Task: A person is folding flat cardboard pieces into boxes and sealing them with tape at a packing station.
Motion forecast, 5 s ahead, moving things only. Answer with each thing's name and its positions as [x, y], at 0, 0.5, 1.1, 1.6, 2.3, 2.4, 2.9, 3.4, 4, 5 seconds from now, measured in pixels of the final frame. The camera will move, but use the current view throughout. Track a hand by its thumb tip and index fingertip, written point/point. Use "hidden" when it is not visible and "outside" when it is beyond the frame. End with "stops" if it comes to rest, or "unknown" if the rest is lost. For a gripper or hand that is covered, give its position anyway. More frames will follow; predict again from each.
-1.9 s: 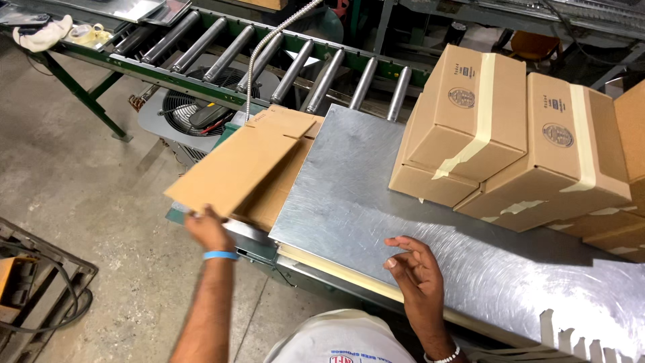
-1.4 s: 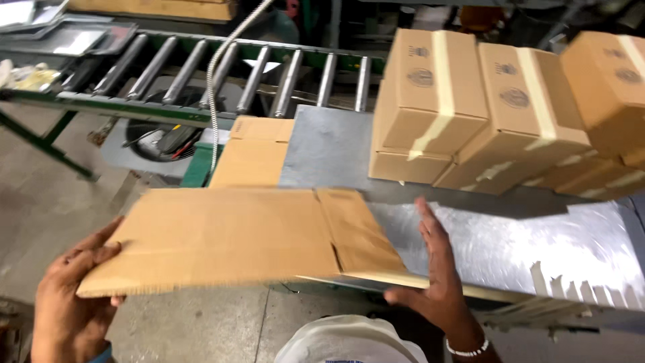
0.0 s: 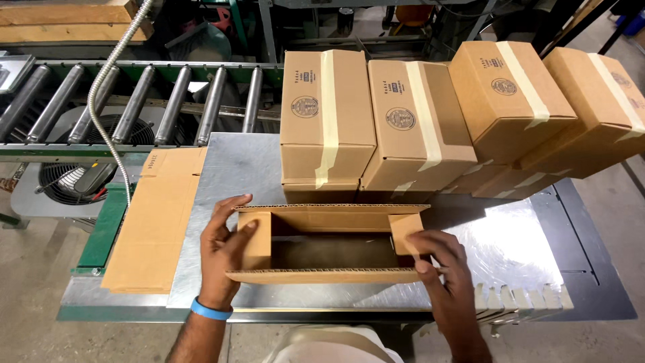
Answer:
strip of cream masking tape: hidden hidden hidden hidden [449, 323] [443, 327] outside outside [396, 319] [360, 250]
left hand: [256, 225]/[252, 199] [275, 257]/[273, 220] [297, 283]/[294, 226] [294, 282]/[293, 227] [290, 277]/[293, 224] [291, 278]/[293, 224] [295, 280]/[297, 226] [297, 275]/[299, 225] [299, 275]/[303, 228] [370, 275]/[363, 270]
right hand: [420, 261]/[408, 242] [402, 242]/[403, 215] [422, 237]/[424, 203] [470, 285]/[469, 268] [466, 326]/[463, 323] [461, 349]/[458, 341] outside outside [421, 308]/[418, 310] [399, 195]/[426, 184]

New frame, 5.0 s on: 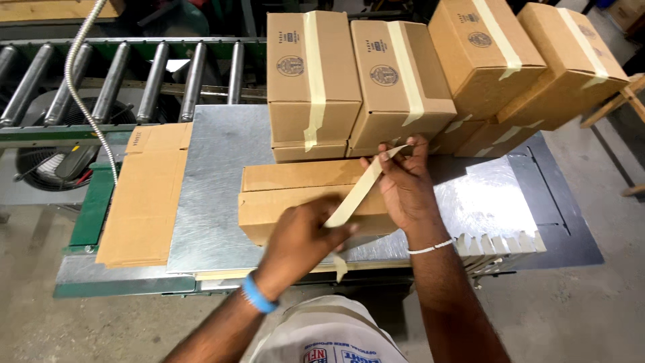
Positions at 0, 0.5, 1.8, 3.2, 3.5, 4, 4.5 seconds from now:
strip of cream masking tape: [348, 207] [298, 186] [311, 178] [316, 175] [316, 174] [317, 176] [329, 188]
left hand: [357, 227]/[351, 224] [197, 222]/[204, 220] [240, 189]/[244, 183] [240, 182]/[245, 190] [242, 181]/[249, 195] [250, 200]/[249, 160] [268, 209]/[259, 188]
right hand: [382, 154]/[408, 142] [411, 148]/[424, 142] [421, 148]/[425, 144] [412, 150]/[419, 150] [410, 150]/[418, 151] [414, 151]/[419, 153] [446, 159]/[459, 155]

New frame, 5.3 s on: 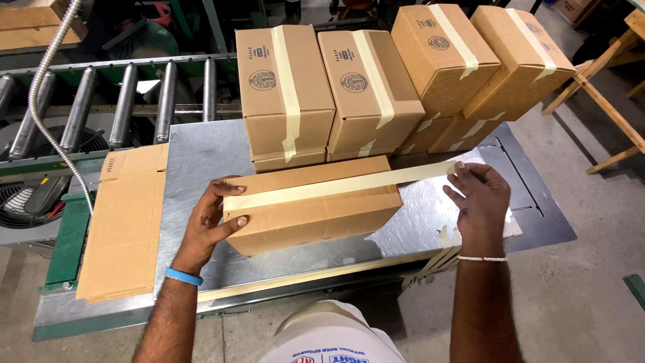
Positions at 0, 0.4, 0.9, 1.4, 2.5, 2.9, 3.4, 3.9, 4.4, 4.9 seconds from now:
strip of cream masking tape: [338, 186] [336, 181] [330, 180] [328, 182] [299, 191] [299, 191] [299, 191] [299, 191] [299, 191] [300, 201]
left hand: [246, 221]/[243, 191] [246, 221]/[242, 192] [245, 223]/[242, 193] [245, 222]/[243, 192] [249, 221]/[246, 189] [250, 222]/[249, 180] [401, 240]/[362, 177] [293, 232]/[254, 187] [279, 226]/[242, 188] [217, 217]/[222, 209]
right hand: [457, 164]/[463, 168] [452, 158]/[456, 164] [447, 166]/[452, 170] [441, 171]/[445, 172] [414, 177]/[418, 175] [355, 199]/[378, 172] [359, 208]/[373, 169] [360, 198]/[378, 171] [359, 197]/[378, 168] [398, 190]/[390, 185]

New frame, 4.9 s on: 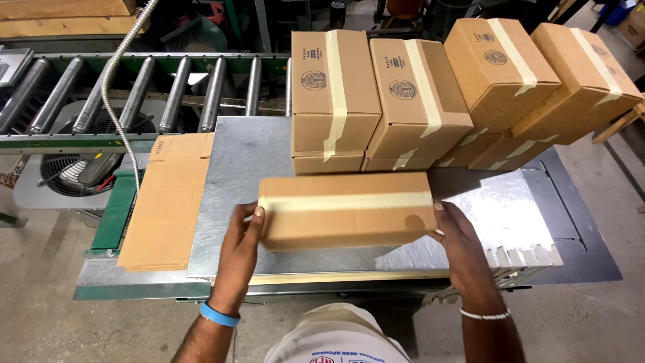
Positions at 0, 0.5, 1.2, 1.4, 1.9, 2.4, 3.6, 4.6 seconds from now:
long brown cardboard box: [346, 211] [342, 225] [345, 233] [339, 230] [340, 227] [337, 223] [333, 218] [340, 215]
strip of cream masking tape: [346, 201] [341, 270] hidden hidden hidden hidden hidden hidden
strip of cream masking tape: hidden hidden hidden hidden hidden hidden [465, 300] [385, 256]
left hand: [259, 207]/[262, 200] [199, 246]/[247, 228] [272, 246]/[279, 235] [291, 250]/[286, 238] [286, 221]/[273, 192] [312, 248]/[295, 211] [309, 247]/[294, 211] [320, 246]/[303, 211]
right hand: [438, 203]/[428, 197] [478, 237]/[439, 246] [434, 245]/[431, 228] [408, 244]/[403, 232] [393, 221]/[419, 191] [393, 217]/[406, 216] [497, 311]/[489, 311] [401, 238]/[396, 232]

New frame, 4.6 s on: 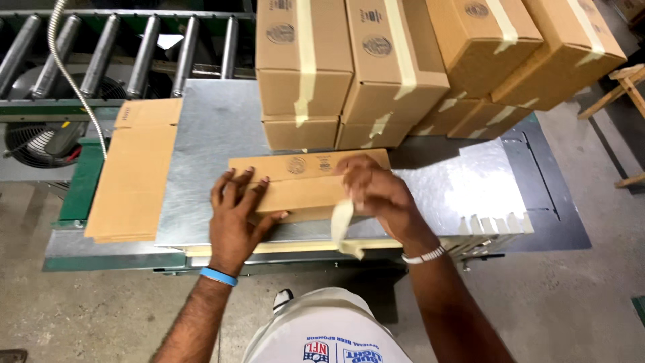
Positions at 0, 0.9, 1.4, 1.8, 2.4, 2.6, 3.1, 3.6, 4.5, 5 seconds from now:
strip of cream masking tape: [342, 224] [314, 183] [270, 170] [268, 152] [291, 158] [294, 158] [294, 158] [295, 159] [299, 160] [301, 159]
left hand: [285, 216]/[268, 181] [326, 217]/[312, 183] [191, 202]/[195, 199] [193, 177]/[193, 176] [234, 174]/[228, 174] [235, 173]/[229, 177] [233, 174]/[227, 177] [235, 179]/[227, 181] [228, 175]/[235, 188] [263, 194]/[246, 155]
right hand: [358, 205]/[355, 200] [346, 152]/[367, 137] [347, 148]/[368, 138] [359, 139]/[373, 138] [361, 139]/[374, 134] [361, 140]/[373, 134] [360, 140]/[372, 133] [358, 142]/[371, 134] stops

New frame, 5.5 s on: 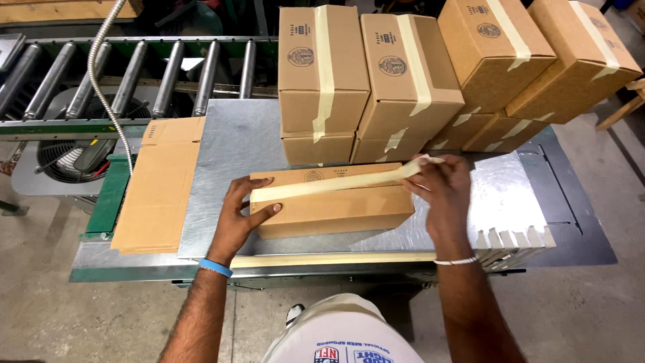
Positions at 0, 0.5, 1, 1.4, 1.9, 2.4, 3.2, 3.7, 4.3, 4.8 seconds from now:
long brown cardboard box: [331, 200] [329, 200] [329, 200] [329, 200] [324, 201] [328, 201] [328, 203] [338, 215] [331, 227] [326, 226]
strip of cream masking tape: [341, 183] [340, 187] [336, 188] [331, 188] [326, 190] [326, 190] [326, 197] [337, 186] hidden hidden
left hand: [281, 210]/[271, 182] [280, 209]/[270, 184] [281, 209]/[269, 183] [280, 206]/[271, 179] [435, 229]/[409, 182] [300, 213]/[271, 183] [285, 220]/[242, 194] [234, 243]/[239, 238] [245, 252]/[251, 234] [257, 259]/[234, 245]
right hand: [422, 161]/[439, 158] [428, 175]/[432, 178] [422, 179]/[426, 185] [405, 196]/[407, 197] [404, 197]/[405, 198] [404, 198]/[406, 199] [424, 183]/[407, 187] [447, 218]/[435, 214] [416, 239]/[410, 250] [408, 236]/[399, 227]

